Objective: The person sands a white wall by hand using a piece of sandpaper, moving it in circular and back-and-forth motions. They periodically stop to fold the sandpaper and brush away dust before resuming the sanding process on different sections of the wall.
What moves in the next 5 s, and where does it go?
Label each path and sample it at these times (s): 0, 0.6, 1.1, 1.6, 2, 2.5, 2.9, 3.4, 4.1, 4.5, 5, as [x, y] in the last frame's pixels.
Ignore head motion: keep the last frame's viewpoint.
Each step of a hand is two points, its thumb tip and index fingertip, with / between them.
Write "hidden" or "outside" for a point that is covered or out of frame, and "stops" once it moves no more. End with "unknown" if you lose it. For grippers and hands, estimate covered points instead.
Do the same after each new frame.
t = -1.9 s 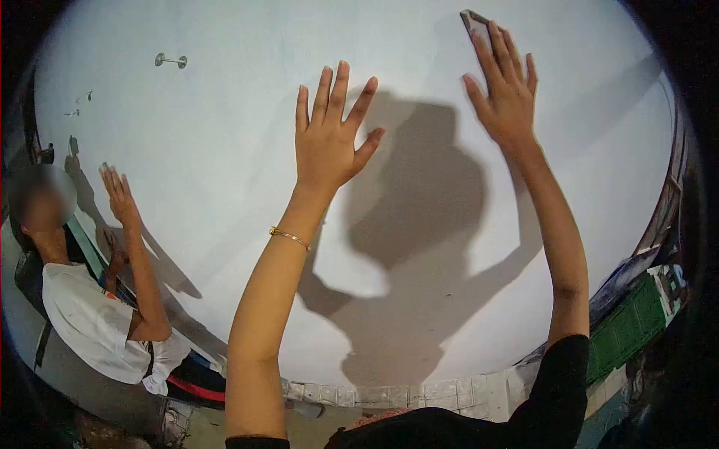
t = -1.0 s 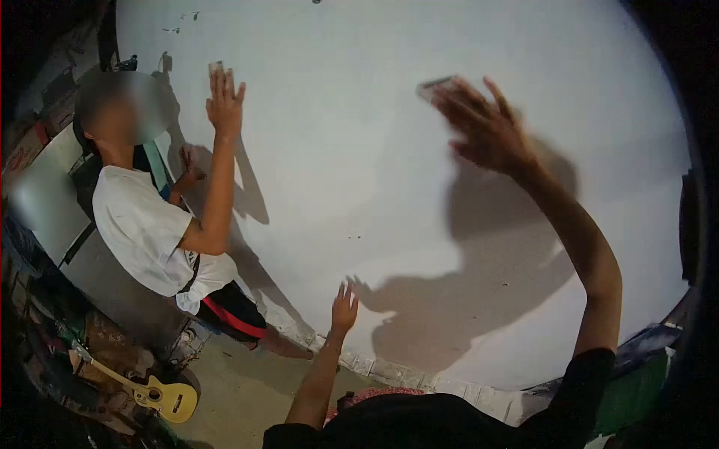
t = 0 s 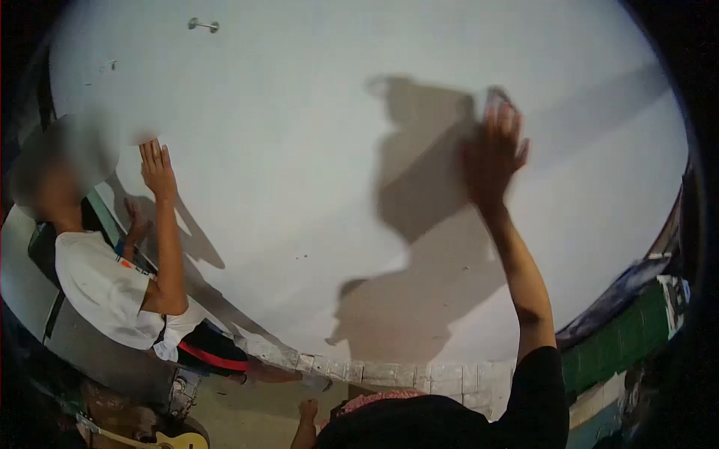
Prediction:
folded piece of sandpaper: [498, 104] [499, 143] [487, 171] [464, 201] [496, 215] [419, 285] [404, 310] [353, 269] [306, 48] [389, 79] [359, 73]
left hand: [316, 399]/[314, 401] [326, 398]/[323, 404] [323, 399]/[322, 404] [321, 402]/[320, 405] [313, 406]/[314, 409] [315, 351]/[320, 350] [385, 318]/[394, 311] [347, 264]/[344, 262] [327, 55]/[318, 38] [404, 100]/[411, 81] [383, 103]/[387, 78]
right hand: [458, 147]/[477, 114] [472, 177]/[490, 149] [453, 202]/[472, 176] [454, 225]/[460, 203] [488, 228]/[492, 218] [436, 284]/[436, 279] [423, 307]/[420, 302] [437, 329]/[432, 326] [452, 320]/[447, 318] [445, 315]/[440, 315] [427, 316]/[423, 315]

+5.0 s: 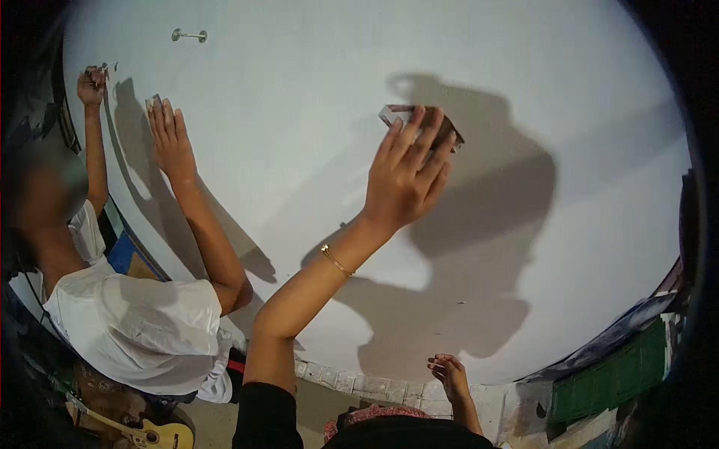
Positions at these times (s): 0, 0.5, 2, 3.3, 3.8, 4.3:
folded piece of sandpaper: [422, 126] [394, 93] [481, 52] [553, 201] [532, 159] [502, 136]
left hand: [445, 166]/[454, 139] [441, 136]/[427, 93] [524, 112]/[520, 64] [545, 225]/[566, 197] [534, 193]/[547, 161] [524, 184]/[525, 145]
right hand: [442, 359]/[438, 357] [445, 359]/[440, 357] [458, 370]/[452, 369] [481, 372]/[476, 372] [481, 375]/[476, 375] [491, 353]/[489, 350]

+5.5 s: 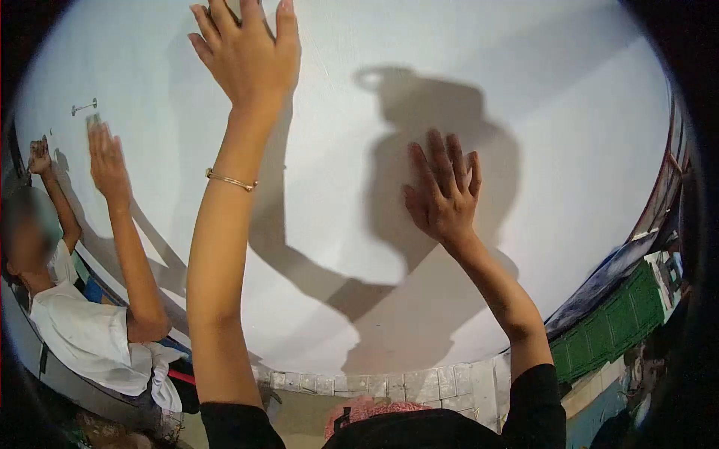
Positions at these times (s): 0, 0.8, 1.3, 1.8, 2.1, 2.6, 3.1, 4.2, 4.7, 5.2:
folded piece of sandpaper: hidden [240, 75] [330, 190] [283, 212] [269, 234] [249, 248] [219, 240] [229, 247] [246, 251] [332, 251]
left hand: [297, 12]/outside [298, 110]/[264, 70] [334, 208]/[323, 175] [305, 226]/[273, 203] [289, 242]/[251, 233] [267, 254]/[239, 245] [242, 245]/[212, 237] [251, 255]/[221, 247] [272, 258]/[239, 246] [359, 264]/[335, 245]
right hand: [410, 183]/[415, 146] [411, 184]/[414, 149] [414, 183]/[415, 149] [415, 182]/[415, 147] [413, 182]/[414, 149] [415, 180]/[418, 148] [419, 178]/[421, 146] [366, 170]/[373, 137] [394, 180]/[404, 147] [480, 195]/[490, 172]

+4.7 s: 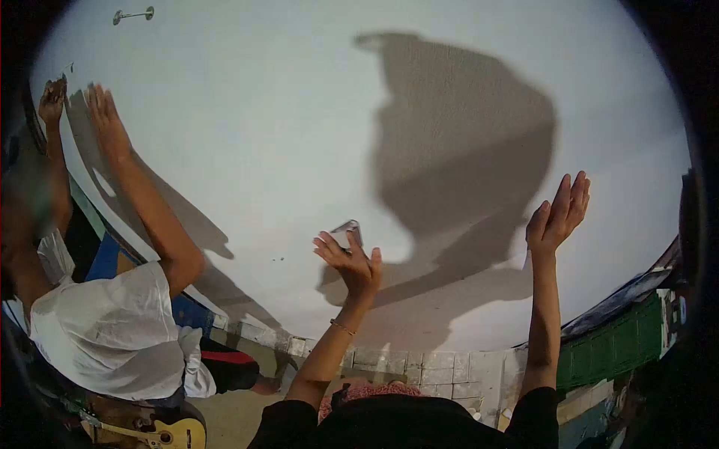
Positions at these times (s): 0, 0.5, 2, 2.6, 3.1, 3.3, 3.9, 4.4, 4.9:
folded piece of sandpaper: [344, 236] [449, 249] [537, 327] [533, 346] [555, 265] [474, 271] [471, 262] [554, 250] [599, 266]
left hand: [374, 246]/[339, 230] [468, 264]/[458, 244] [537, 327]/[533, 323] [522, 341]/[517, 335] [467, 288]/[462, 272] [464, 255]/[466, 232] [451, 249]/[453, 226] [451, 252]/[449, 226] [465, 253]/[464, 234]
right hand: [550, 200]/[566, 173] [588, 223]/[604, 208] [544, 331]/[540, 318] [541, 344]/[536, 336] [542, 275]/[551, 269] [470, 288]/[469, 270] [458, 281]/[470, 264] [522, 260]/[549, 250] [571, 259]/[593, 254]

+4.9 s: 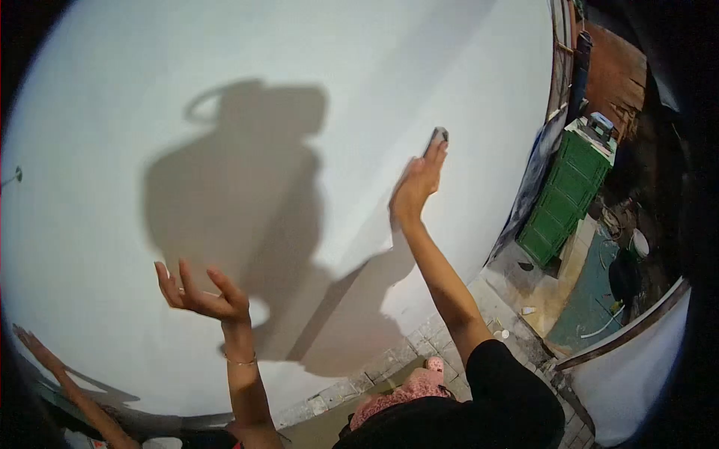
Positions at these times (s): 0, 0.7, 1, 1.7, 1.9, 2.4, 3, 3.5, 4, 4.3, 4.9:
folded piece of sandpaper: [437, 143] [467, 46] outside outside outside outside hidden hidden hidden outside [439, 30]
left hand: [210, 266]/[182, 252] [358, 98]/[326, 67] [360, 98]/[326, 67] [348, 96]/[320, 61] [336, 77]/[319, 36] [341, 80]/[334, 36] [322, 84]/[307, 42] [318, 84]/[305, 41] [312, 82]/[255, 56] [301, 89]/[248, 63] [297, 99]/[261, 66]
right hand: [394, 166]/[418, 138] [439, 81]/[449, 53] [423, 40]/[430, 10] [411, 4]/outside [409, 21]/outside outside outside outside outside [313, 18]/outside [406, 66]/[421, 35]

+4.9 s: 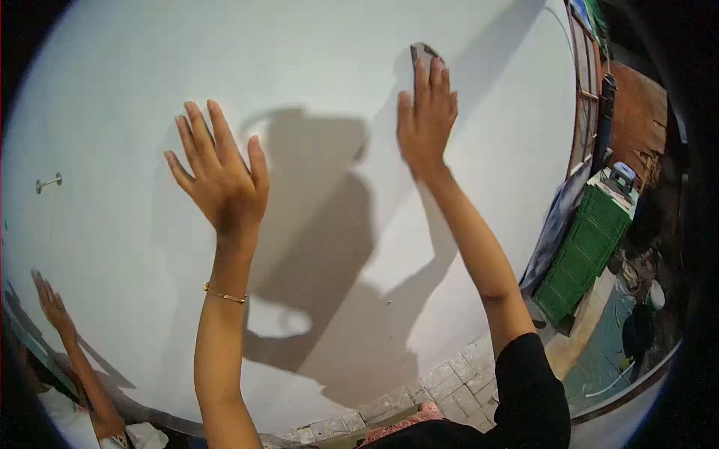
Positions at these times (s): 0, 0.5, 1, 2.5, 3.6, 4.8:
folded piece of sandpaper: [426, 59] [373, 139] [468, 120] [551, 107] [560, 113] [519, 125]
left hand: [251, 135]/[213, 101] [258, 143]/[227, 105] [294, 146]/[292, 115] [476, 141]/[478, 113] [483, 147]/[486, 119] [478, 150]/[474, 123]
right hand: [388, 103]/[406, 66] [375, 174]/[380, 135] [423, 156]/[439, 126] [541, 119]/[549, 107] [545, 123]/[552, 113] [521, 145]/[523, 123]

